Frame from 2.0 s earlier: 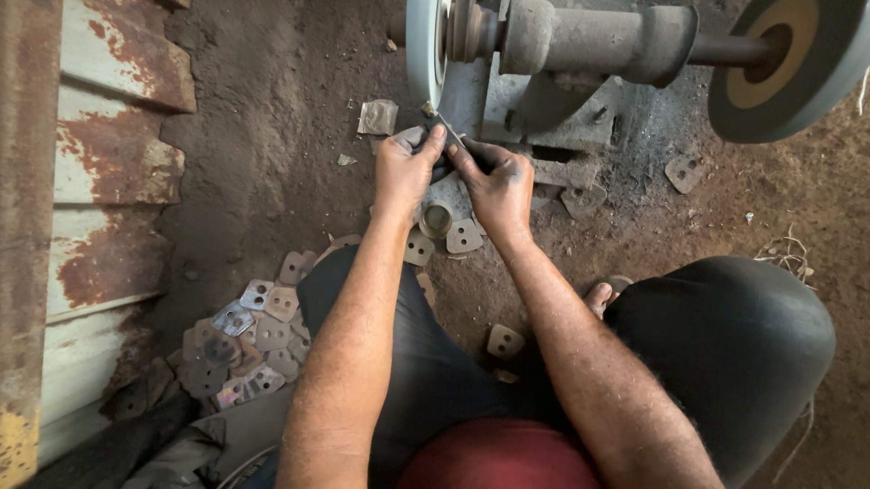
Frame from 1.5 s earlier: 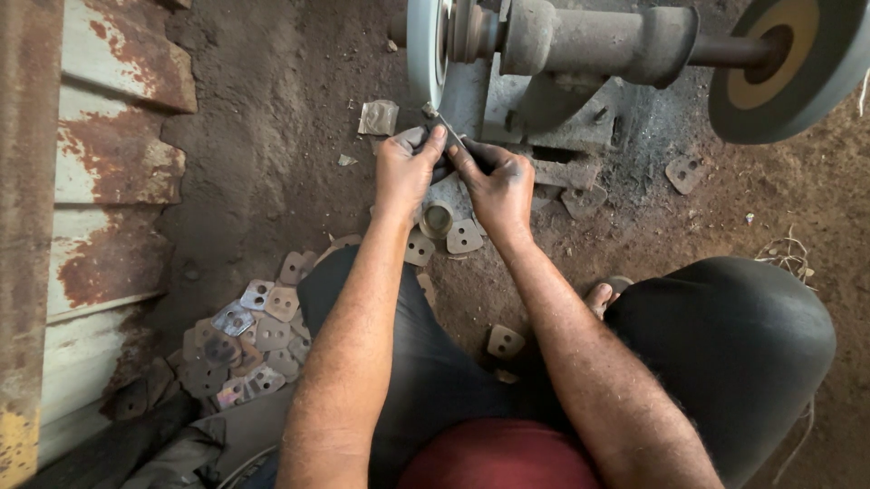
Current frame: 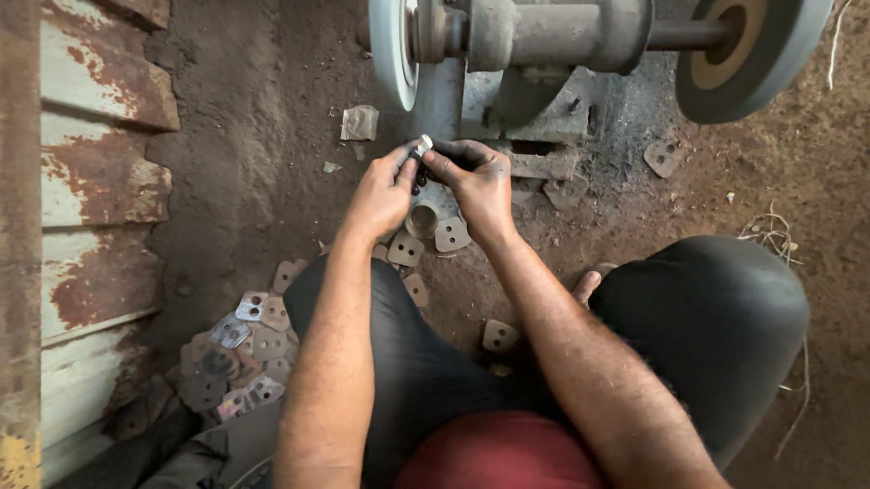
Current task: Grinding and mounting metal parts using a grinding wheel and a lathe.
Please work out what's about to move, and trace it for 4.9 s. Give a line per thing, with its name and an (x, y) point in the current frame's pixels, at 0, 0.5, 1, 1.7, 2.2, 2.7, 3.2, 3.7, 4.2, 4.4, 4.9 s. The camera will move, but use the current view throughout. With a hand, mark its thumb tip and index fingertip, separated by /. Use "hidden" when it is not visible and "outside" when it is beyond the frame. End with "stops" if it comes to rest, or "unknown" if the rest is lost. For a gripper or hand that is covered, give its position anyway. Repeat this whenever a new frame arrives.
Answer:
dark steel lathe tool with bright tip: (419, 164) (418, 166) (422, 173) (413, 169) (406, 176) (422, 145) stops
left hand: (415, 160)/(418, 145) (414, 162)/(420, 148) (419, 168)/(424, 149) (410, 164)/(415, 149) (406, 152)/(404, 154) (403, 131)/(408, 133) (405, 125)/(410, 131) stops
right hand: (430, 156)/(432, 145) (432, 149)/(430, 148) (433, 144)/(442, 157) (434, 153)/(429, 151) (415, 170)/(420, 153) (423, 163)/(436, 140) stops

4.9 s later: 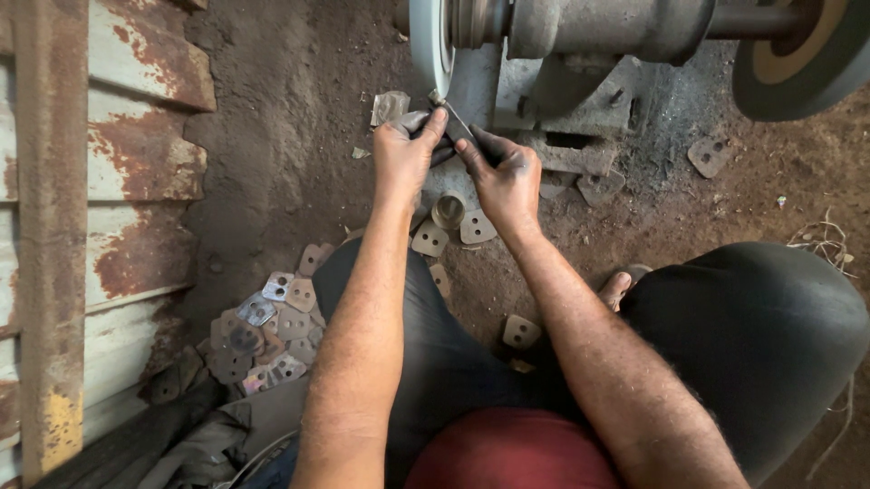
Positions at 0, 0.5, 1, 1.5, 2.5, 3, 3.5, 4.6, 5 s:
dark steel lathe tool with bright tip: (459, 128) (460, 128) (460, 127) (460, 128) (455, 144) (444, 148) (447, 156) (446, 145) (456, 127)
left hand: (443, 111)/(448, 124) (442, 111)/(449, 124) (442, 111)/(447, 128) (441, 111)/(448, 125) (448, 123)/(452, 133) (441, 146)/(445, 117) (446, 156)/(455, 118) (440, 123)/(437, 132) (436, 109)/(443, 118)
right hand: (460, 146)/(475, 130) (459, 144)/(475, 127) (460, 144)/(474, 127) (459, 143)/(473, 126) (451, 160)/(463, 147) (452, 149)/(459, 126) (458, 148)/(459, 133) (440, 160)/(456, 136) (456, 144)/(468, 124)

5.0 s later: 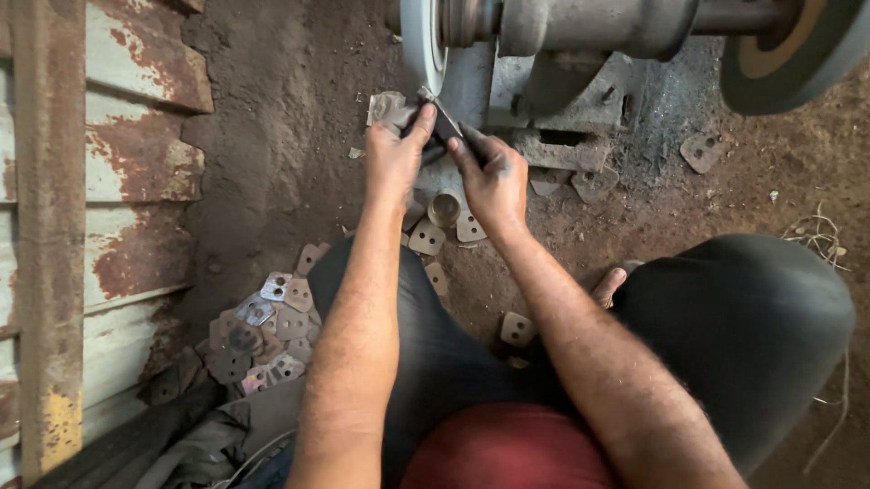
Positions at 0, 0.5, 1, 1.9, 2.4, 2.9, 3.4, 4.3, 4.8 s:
dark steel lathe tool with bright tip: (450, 126) (450, 126) (451, 128) (450, 128) (450, 127) (446, 143) (444, 155) stops
left hand: (430, 109)/(437, 117) (431, 107)/(435, 124) (432, 108)/(438, 125) (432, 107)/(439, 125) (432, 108)/(438, 129) (434, 121)/(438, 132) (439, 149)/(446, 133) stops
right hand: (450, 143)/(462, 123) (453, 140)/(463, 124) (454, 140)/(464, 128) (453, 140)/(466, 128) (453, 140)/(466, 127) (445, 158)/(454, 144) (453, 146)/(456, 132) (450, 149)/(452, 137) (448, 154)/(452, 114)

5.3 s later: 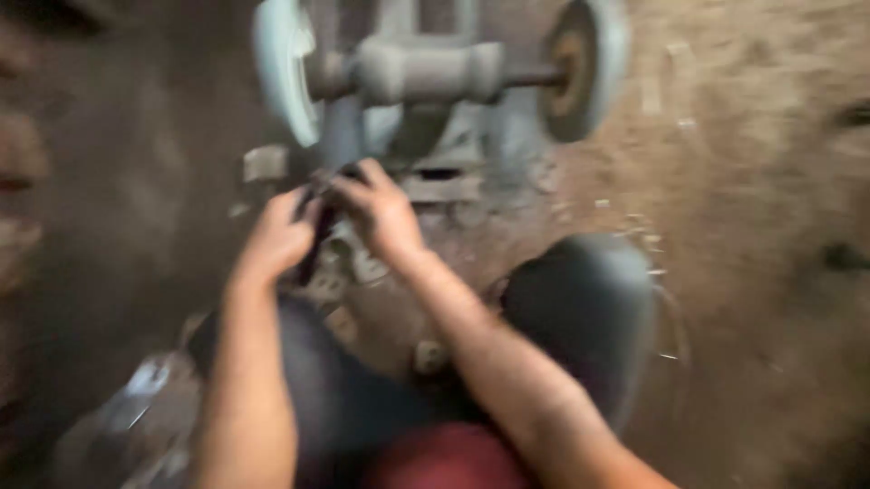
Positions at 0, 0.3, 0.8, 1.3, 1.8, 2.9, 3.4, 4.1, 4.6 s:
dark steel lathe tool with bright tip: (315, 228) (318, 244) (320, 241) (338, 222) (338, 216) (332, 185) (334, 191) (341, 158) (340, 155)
left hand: (316, 200)/(325, 196) (314, 208)/(319, 201) (316, 203)/(322, 195) (338, 191)/(331, 181) (332, 184)/(309, 186) (326, 170)/(322, 175) (328, 169)/(337, 180) (343, 167)/(346, 161) (347, 168)/(345, 158)
right hand: (345, 201)/(324, 176) (338, 209)/(322, 177) (334, 210)/(328, 185) (348, 195)/(345, 189) (348, 194)/(336, 218) (337, 195)/(348, 206) (332, 201)/(352, 191) (340, 165)/(355, 161) (332, 159)/(356, 158)

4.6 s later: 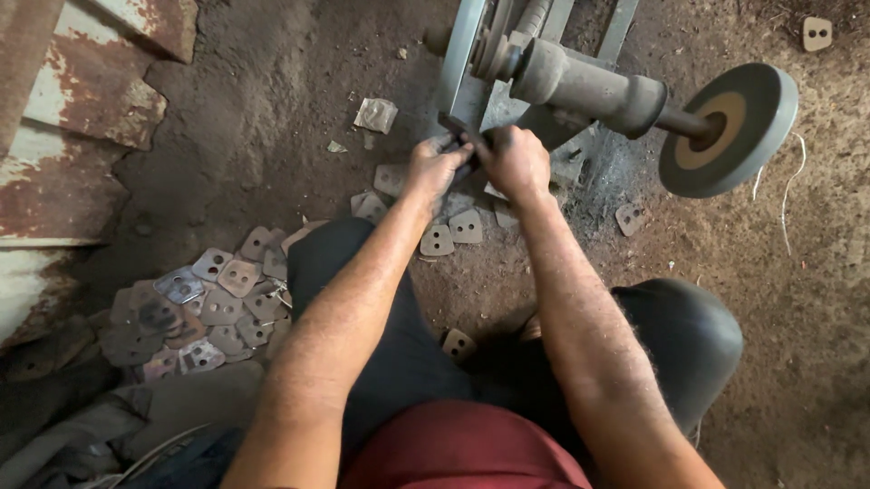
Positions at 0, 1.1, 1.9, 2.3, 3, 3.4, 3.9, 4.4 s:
dark steel lathe tool with bright tip: (470, 136) (468, 138) (440, 157) (441, 160) (446, 163) (448, 164) stops
left hand: (469, 149)/(470, 139) (471, 149)/(470, 141) (433, 141)/(437, 149) (435, 151)/(437, 154) (439, 150)/(441, 152) (439, 152)/(440, 151) (442, 151)/(443, 155) (445, 149)/(446, 155)
right hand: (467, 137)/(484, 144) (463, 137)/(480, 146) (444, 170)/(454, 155) (439, 186)/(450, 161) (441, 186)/(455, 161) (440, 187)/(455, 160) (445, 189)/(466, 163) (443, 191)/(466, 167)

